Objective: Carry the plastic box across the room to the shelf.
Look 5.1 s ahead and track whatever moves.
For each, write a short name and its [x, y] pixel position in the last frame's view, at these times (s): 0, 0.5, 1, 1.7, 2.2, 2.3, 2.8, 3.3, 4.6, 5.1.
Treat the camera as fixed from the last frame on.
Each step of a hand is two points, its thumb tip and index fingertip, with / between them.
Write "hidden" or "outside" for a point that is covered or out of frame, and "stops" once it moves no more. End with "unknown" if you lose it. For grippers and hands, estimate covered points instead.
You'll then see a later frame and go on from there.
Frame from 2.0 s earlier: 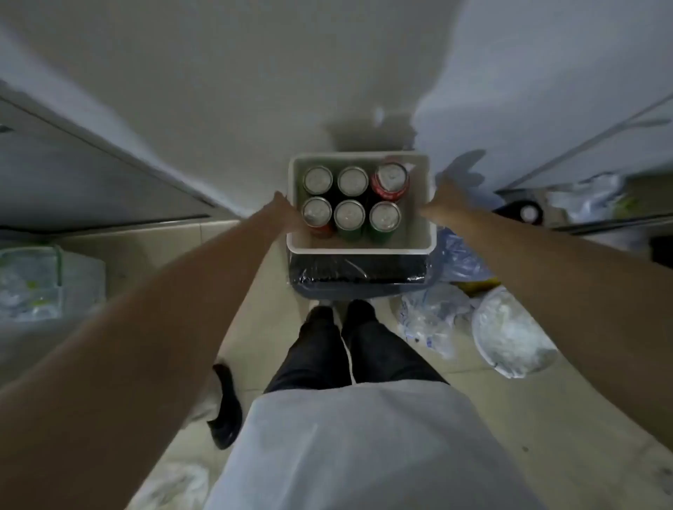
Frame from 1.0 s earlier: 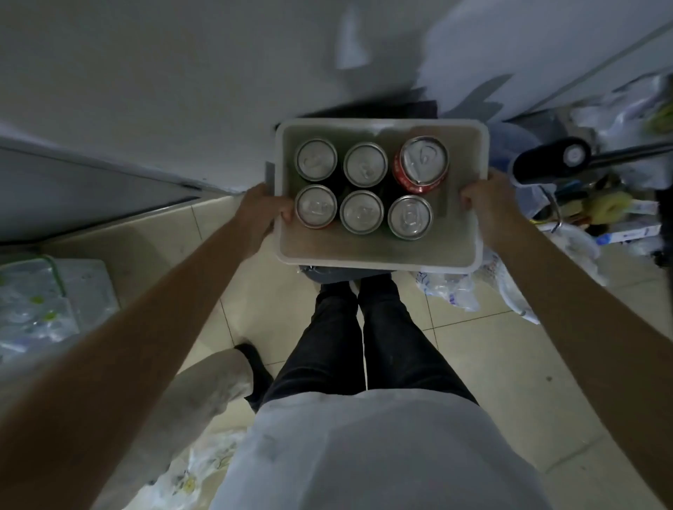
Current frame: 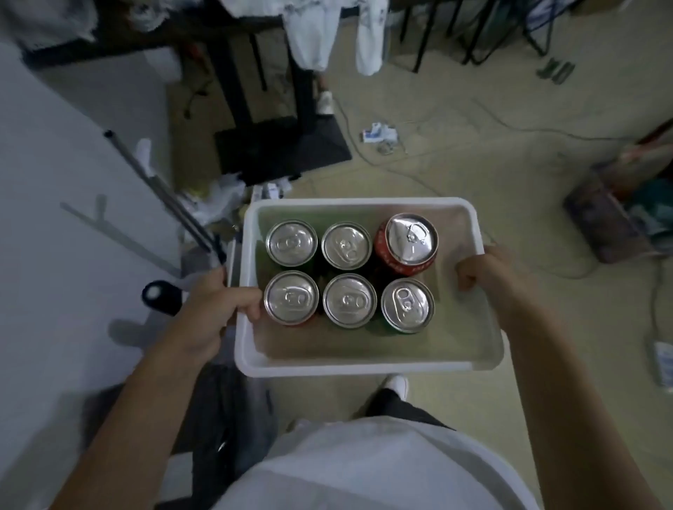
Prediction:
white plastic box: [366, 286] [523, 182] [601, 57] outside outside outside outside outside outside outside
left hand: [252, 315]/[256, 305] [451, 161]/[452, 157] [544, 21]/[555, 15] outside outside outside outside outside outside outside
right hand: [463, 284]/[461, 274] [615, 192]/[601, 188] outside/[664, 70] outside outside outside outside outside outside outside

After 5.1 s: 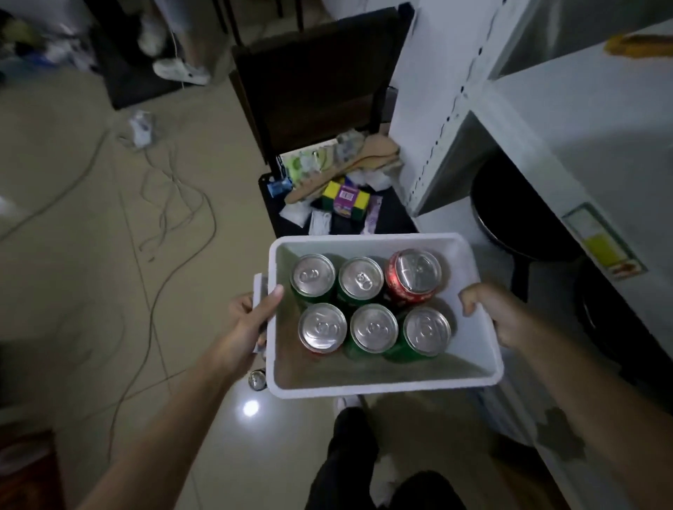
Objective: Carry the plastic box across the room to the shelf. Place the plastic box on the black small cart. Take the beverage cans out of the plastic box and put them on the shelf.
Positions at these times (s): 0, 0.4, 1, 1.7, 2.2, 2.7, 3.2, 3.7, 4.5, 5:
white plastic box: [381, 315] [383, 273] [378, 273] stops
slim red can: [322, 329] [322, 329] [322, 329] [357, 292] [370, 294] outside outside outside stops
slim green can: [373, 330] [373, 330] [373, 330] [380, 289] [396, 286] outside outside outside stops
slim green can: [313, 278] [313, 278] [313, 278] [313, 278] [313, 278] [313, 278] [313, 278] [313, 278] [351, 258] [403, 263]
slim green can: [424, 333] [424, 333] [424, 333] [424, 333] [424, 333] [424, 333] [424, 333] [424, 333] [405, 295] [419, 272]
left hand: [283, 290]/[278, 340] [321, 274]/[324, 293] [298, 279]/[301, 273] [365, 294]/[358, 260] [384, 294]/[376, 261] outside outside [527, 173]/[528, 148] [355, 263]/[352, 237] [411, 265]/[429, 234]
right hand: [469, 314]/[450, 306] [432, 256]/[423, 254] [424, 243]/[432, 237] [381, 290]/[392, 263] [400, 290]/[404, 253] outside outside [625, 193]/[656, 129] [418, 280]/[420, 255] [470, 268]/[467, 238]

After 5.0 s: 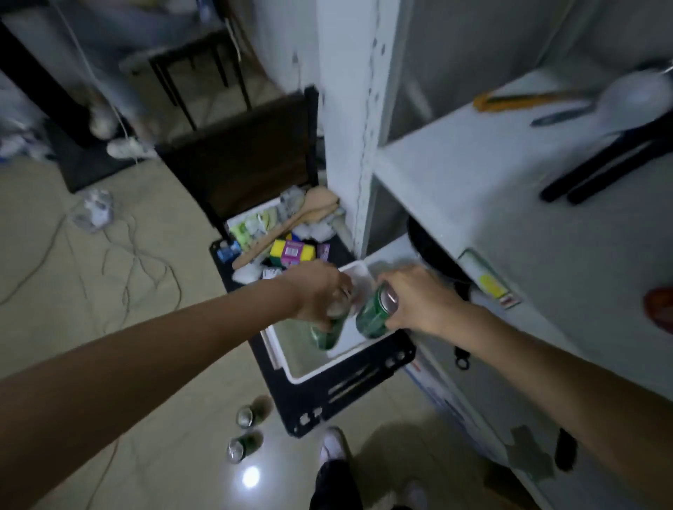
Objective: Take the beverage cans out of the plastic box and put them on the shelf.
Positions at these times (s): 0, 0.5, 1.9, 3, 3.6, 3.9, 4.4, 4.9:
slim green can: [330, 322] outside hidden hidden outside stops
slim green can: [376, 309] outside hidden hidden outside stops
slim green can: [322, 304] [322, 304] [322, 304] [331, 319] outside outside outside outside
wide red can: [347, 291] [347, 291] [347, 291] [367, 311] hidden hidden outside outside
left hand: [330, 326]/[348, 291] outside [330, 288]/[311, 236] [335, 338]/[321, 304] outside outside outside outside
right hand: [385, 321]/[381, 290] outside [424, 244]/[431, 186] [356, 332]/[366, 293] unknown

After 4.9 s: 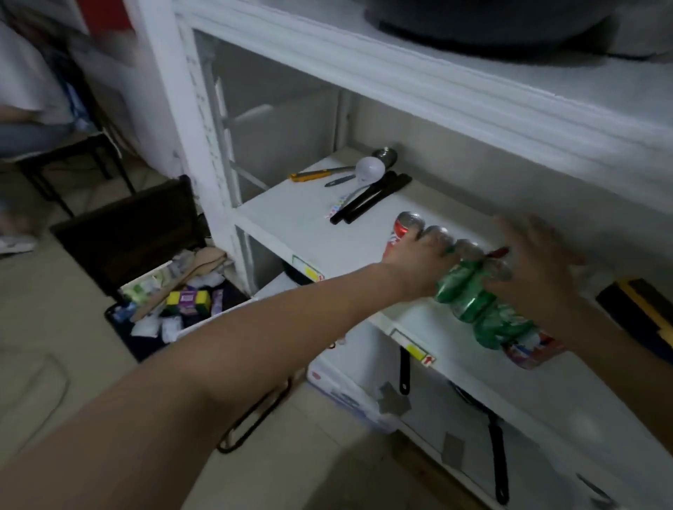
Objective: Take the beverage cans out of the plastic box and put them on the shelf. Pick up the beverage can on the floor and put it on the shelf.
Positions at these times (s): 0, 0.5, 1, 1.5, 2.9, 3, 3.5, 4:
green and silver can: outside outside outside outside [496, 350] [554, 357] [640, 373] [591, 380]
green and silver can: [161, 477] [161, 477] [161, 477] [154, 491] [557, 374] [617, 385] outside [632, 398]
left hand: [438, 279]/[459, 245] [56, 435]/[42, 413] outside outside [491, 370]/[511, 309] [545, 376]/[579, 317] [639, 388]/[643, 347] [584, 377]/[601, 346]
right hand: [486, 283]/[500, 225] [97, 431]/[96, 393] [148, 499]/[139, 483] [162, 494]/[143, 490] [560, 406]/[535, 332] [620, 422]/[598, 345] outside [627, 408]/[630, 363]

